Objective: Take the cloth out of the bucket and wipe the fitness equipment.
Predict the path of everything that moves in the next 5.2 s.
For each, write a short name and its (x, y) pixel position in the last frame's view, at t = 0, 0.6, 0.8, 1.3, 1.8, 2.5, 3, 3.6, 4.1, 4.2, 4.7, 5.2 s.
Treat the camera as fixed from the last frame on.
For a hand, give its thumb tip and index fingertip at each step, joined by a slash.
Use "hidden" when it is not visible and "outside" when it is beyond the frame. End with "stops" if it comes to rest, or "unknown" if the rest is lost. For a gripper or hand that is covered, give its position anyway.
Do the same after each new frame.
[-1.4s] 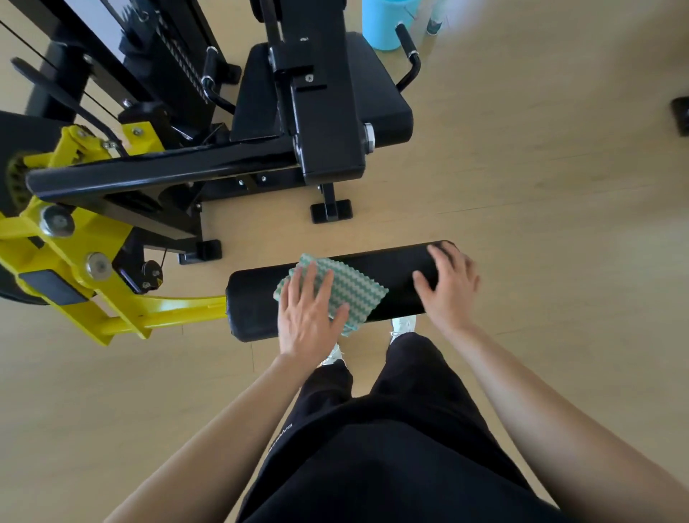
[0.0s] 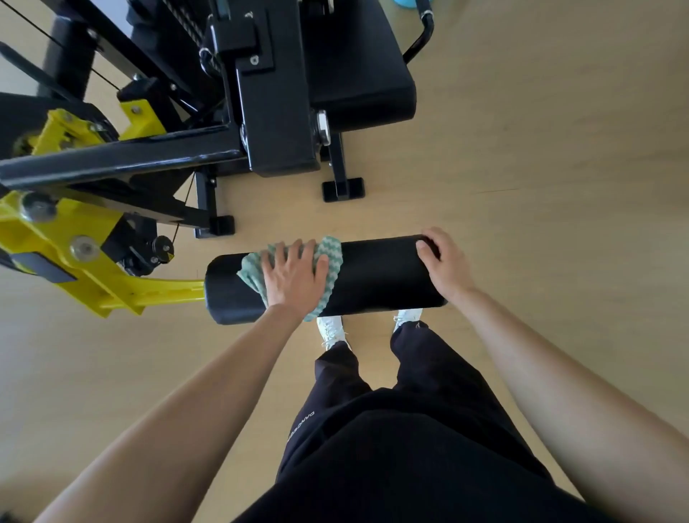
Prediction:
green and white striped cloth: (299, 276) (371, 268) (316, 273) (245, 280) (332, 269) (274, 281) (284, 285) (340, 281) (449, 264) (508, 248) (659, 70) outside
left hand: (320, 255)/(310, 244) (399, 259)/(393, 238) (324, 261)/(315, 247) (256, 257)/(246, 248) (376, 250)/(373, 237) (285, 266)/(269, 250) (309, 269)/(301, 246) (363, 261)/(351, 242) (488, 240)/(479, 257) (520, 225)/(520, 251) (656, 53)/(640, 53) outside
right hand: (421, 244)/(421, 235) (441, 281)/(444, 253) (434, 263)/(440, 252) (392, 244)/(411, 235) (414, 294)/(423, 257) (393, 246)/(401, 220) (400, 272)/(411, 241) (445, 307)/(426, 279) (554, 242)/(527, 222) (573, 226)/(549, 206) (677, 76)/(650, 73) outside

